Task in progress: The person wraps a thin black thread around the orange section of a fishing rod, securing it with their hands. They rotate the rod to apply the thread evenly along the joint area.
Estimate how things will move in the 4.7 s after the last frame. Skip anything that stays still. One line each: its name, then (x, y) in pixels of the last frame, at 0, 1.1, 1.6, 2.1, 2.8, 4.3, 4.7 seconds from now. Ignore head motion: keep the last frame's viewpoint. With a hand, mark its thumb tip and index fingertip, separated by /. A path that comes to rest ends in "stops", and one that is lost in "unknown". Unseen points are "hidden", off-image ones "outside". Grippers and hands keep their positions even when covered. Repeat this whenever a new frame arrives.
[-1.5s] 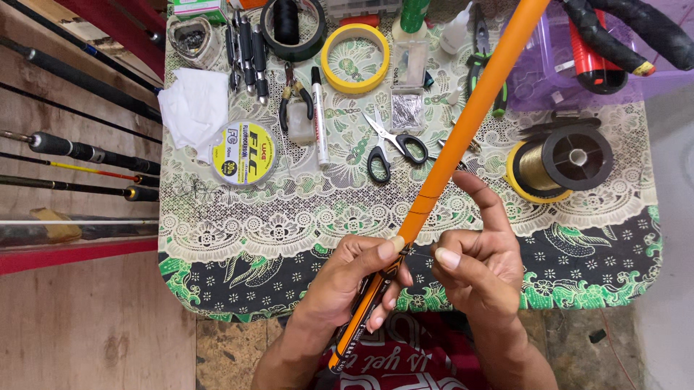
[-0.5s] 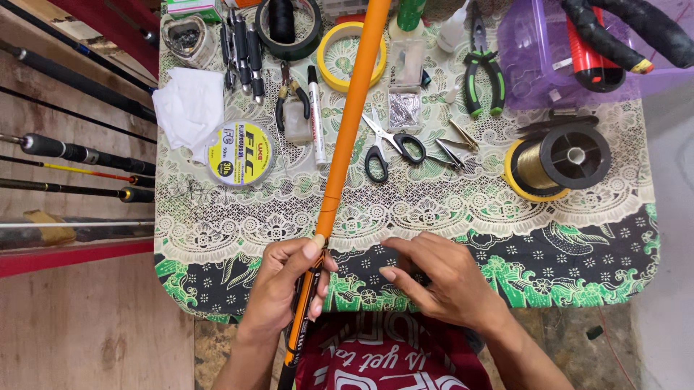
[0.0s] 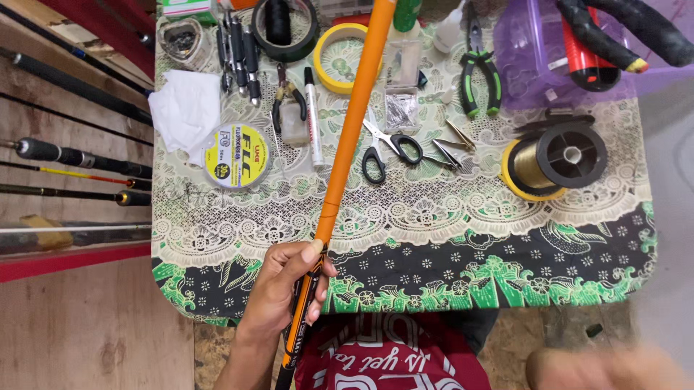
orange fishing rod: (337, 182) (368, 201) (352, 203) (388, 220) (364, 207) (278, 189) (284, 185)
thin black thread: (327, 216) (339, 251) (321, 263) (330, 292) (316, 282) hidden hidden
left hand: (316, 248)/(332, 275) (329, 281)/(336, 299) (317, 286)/(321, 306) (322, 314)/(316, 332) (312, 299)/(314, 318) (267, 268)/(285, 281) (276, 254)/(293, 270)
right hand: (575, 350)/(604, 361) (410, 251)/(417, 261) (539, 294)/(545, 295) outside (569, 173)/(580, 177) unknown

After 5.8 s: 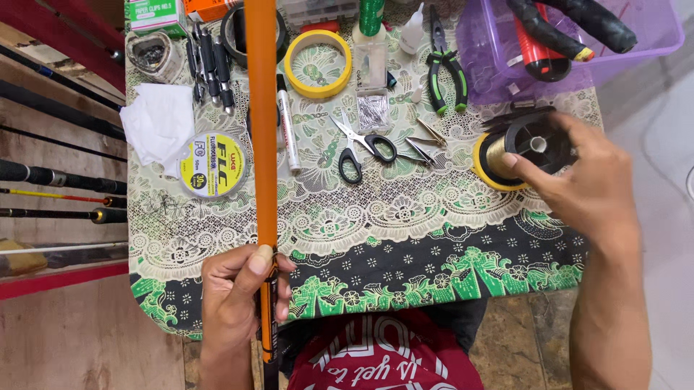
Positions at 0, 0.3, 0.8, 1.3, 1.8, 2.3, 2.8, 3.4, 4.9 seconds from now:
orange fishing rod: (266, 193) (276, 191) (296, 188) (314, 185) (287, 196) (341, 192) (341, 190) (349, 185) (367, 184)
thin black thread: hidden hidden hidden hidden hidden (323, 262) (338, 257) (341, 258) (348, 256)
left hand: (266, 252)/(291, 268) (275, 257)/(300, 273) (289, 266)/(312, 282) (305, 249)/(325, 269) (280, 243)/(303, 259) (324, 251)/(346, 272) (320, 253)/(342, 273) (328, 248)/(347, 269) (333, 250)/(355, 286)
right hand: (508, 159)/(548, 116) (517, 157)/(559, 107) (482, 120)/(496, 115) (686, 83)/(672, 92) (548, 231)/(566, 140) (353, 286)/(332, 211) (393, 262)/(386, 258) (402, 286)/(400, 279) (422, 270)/(421, 265)

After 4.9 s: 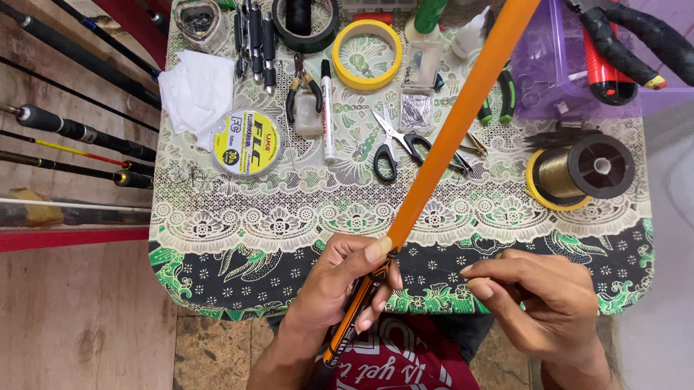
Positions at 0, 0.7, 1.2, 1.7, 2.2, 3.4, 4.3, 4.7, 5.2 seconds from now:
orange fishing rod: (426, 184) (426, 183) (446, 184) (433, 179) (430, 178) (435, 182) (444, 185) (437, 185) (437, 185)
left hand: (382, 246)/(399, 286) (406, 281)/(381, 269) (401, 274)/(415, 282) (400, 267)/(389, 268) (390, 264)/(396, 270) (406, 280)/(390, 261) (414, 297)/(403, 257) (399, 275)/(379, 241) (401, 269)/(382, 249)
right hand: (473, 279)/(469, 274) (485, 279)/(485, 275) (480, 278)/(482, 273) (493, 282)/(493, 281) (491, 277)/(493, 275) (487, 287)/(492, 282) stops

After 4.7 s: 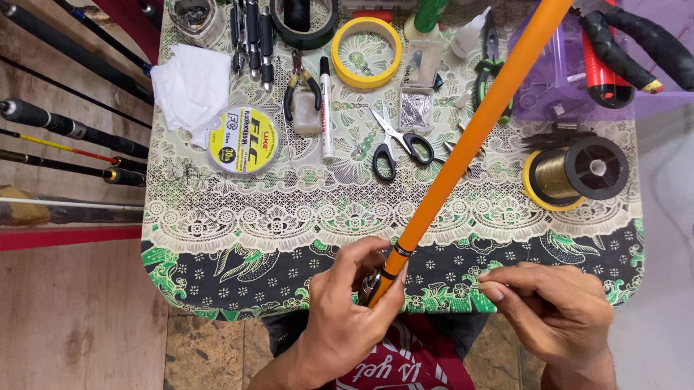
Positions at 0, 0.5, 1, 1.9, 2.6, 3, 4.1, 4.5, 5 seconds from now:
orange fishing rod: (442, 186) (444, 186) (448, 188) (365, 182) (396, 185) (410, 187) (417, 179) (423, 176) (424, 175)
thin black thread: (402, 250) (404, 254) (409, 260) (347, 240) (370, 242) (384, 244) (391, 238) stops
left hand: (403, 276)/(384, 242) (406, 270)/(389, 251) (410, 275)/(397, 253) (348, 254)/(334, 237) (365, 258)/(359, 240) (373, 257)/(370, 240) (379, 254)/(380, 234) (384, 246)/(386, 229) (387, 249)/(386, 229)
right hand: (484, 286)/(489, 279) (487, 283)/(491, 281) (485, 285)/(489, 278) (452, 248)/(452, 217) (434, 236)/(376, 227) (416, 229)/(406, 237) (413, 234)/(398, 235) (429, 228)/(417, 232) (436, 229)/(424, 225)

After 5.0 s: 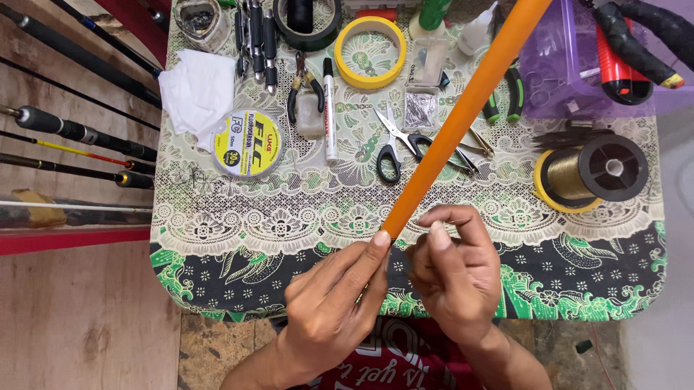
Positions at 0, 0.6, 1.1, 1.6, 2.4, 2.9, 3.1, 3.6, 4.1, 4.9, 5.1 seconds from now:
orange fishing rod: (422, 179) (433, 183) (430, 185) (444, 184) (439, 183) (444, 183) (444, 184) (435, 183) (418, 182) (434, 181) (440, 181)
thin black thread: (394, 241) (396, 251) (393, 255) (400, 259) (398, 252) (405, 252) (403, 251) (401, 241) (393, 234) (401, 244) (403, 247)
left hand: (384, 255)/(382, 235) (393, 268)/(387, 244) (397, 284)/(383, 242) (409, 299)/(395, 259) (410, 291)/(395, 275) (406, 284)/(412, 268) (413, 296)/(399, 262) (402, 277)/(413, 261) (408, 274)/(387, 233) (407, 275)/(387, 231) (406, 282)/(384, 227)
right hand: (436, 233)/(423, 229) (440, 258)/(450, 217) (453, 258)/(461, 219) (454, 261)/(463, 221) (461, 259)/(465, 215) (457, 259)/(464, 217) (458, 261)/(465, 218) (462, 256)/(469, 214) (469, 254)/(476, 213) (488, 254)/(496, 210) (491, 255)/(499, 209)

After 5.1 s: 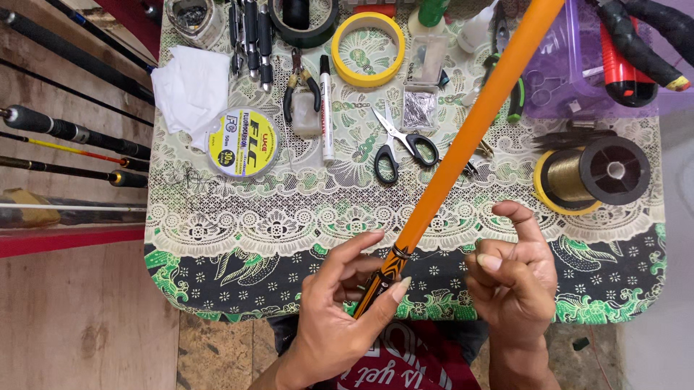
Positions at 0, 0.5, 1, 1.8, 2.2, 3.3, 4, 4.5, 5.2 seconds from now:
orange fishing rod: (438, 186) (448, 188) (447, 189) (443, 190) (431, 193) (401, 192) (413, 193) (420, 196) (418, 196)
thin black thread: (400, 252) (405, 256) (408, 259) (406, 259) (397, 264) (378, 255) (383, 262) stops
left hand: (402, 289)/(381, 232) (413, 287)/(385, 249) (409, 287)/(390, 250) (403, 281)/(394, 254) (390, 283)/(383, 256) (371, 270)/(364, 251) (378, 275)/(371, 255) (383, 295)/(366, 263) (391, 311)/(378, 254)
right hand: (490, 261)/(498, 214) (493, 260)/(501, 215) (495, 261)/(504, 217) (498, 261)/(505, 214) (493, 259)/(392, 240) (411, 245)/(406, 246) (424, 271)/(430, 221) (448, 272)/(450, 214) (469, 271)/(469, 199)

